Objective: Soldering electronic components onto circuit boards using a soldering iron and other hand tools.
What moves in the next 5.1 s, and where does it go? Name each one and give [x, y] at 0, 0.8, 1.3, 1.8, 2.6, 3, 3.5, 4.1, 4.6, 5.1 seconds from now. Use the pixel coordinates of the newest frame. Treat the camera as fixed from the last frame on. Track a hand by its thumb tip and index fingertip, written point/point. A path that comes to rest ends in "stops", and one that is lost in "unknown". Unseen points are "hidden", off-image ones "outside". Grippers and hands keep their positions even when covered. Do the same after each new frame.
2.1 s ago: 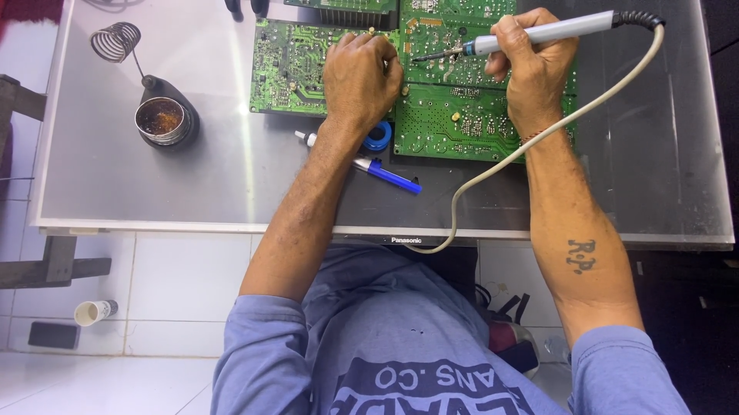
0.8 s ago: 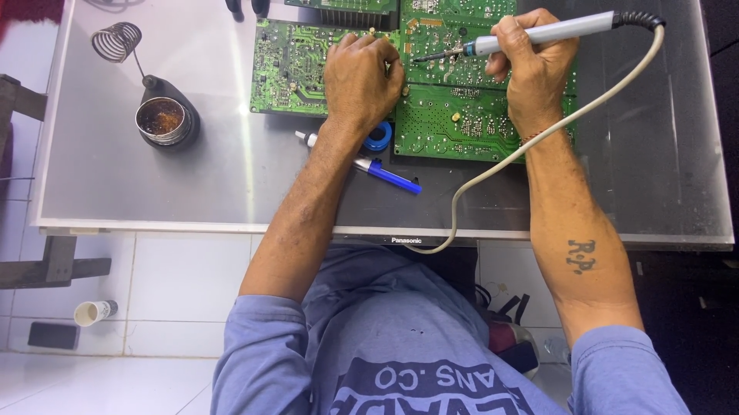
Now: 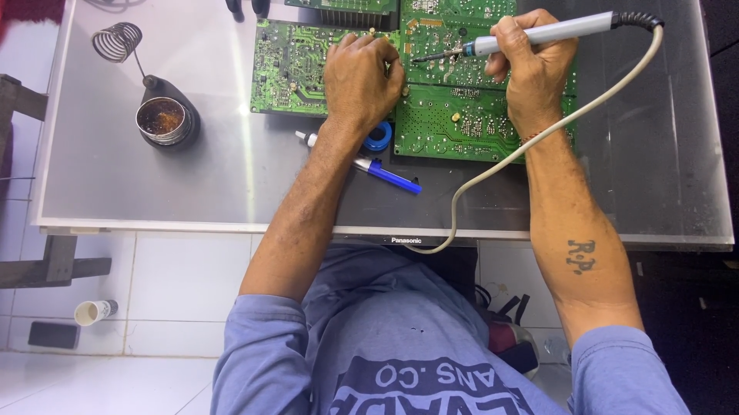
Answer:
right hand: [503, 19]/[497, 36] [504, 18]/[498, 35] [503, 19]/[500, 35] [503, 19]/[499, 36] [505, 17]/[501, 34] [506, 18]/[502, 34] [516, 11]/[508, 32] [512, 16]/[504, 35] [507, 17]/[500, 34] [506, 20]/[498, 36]

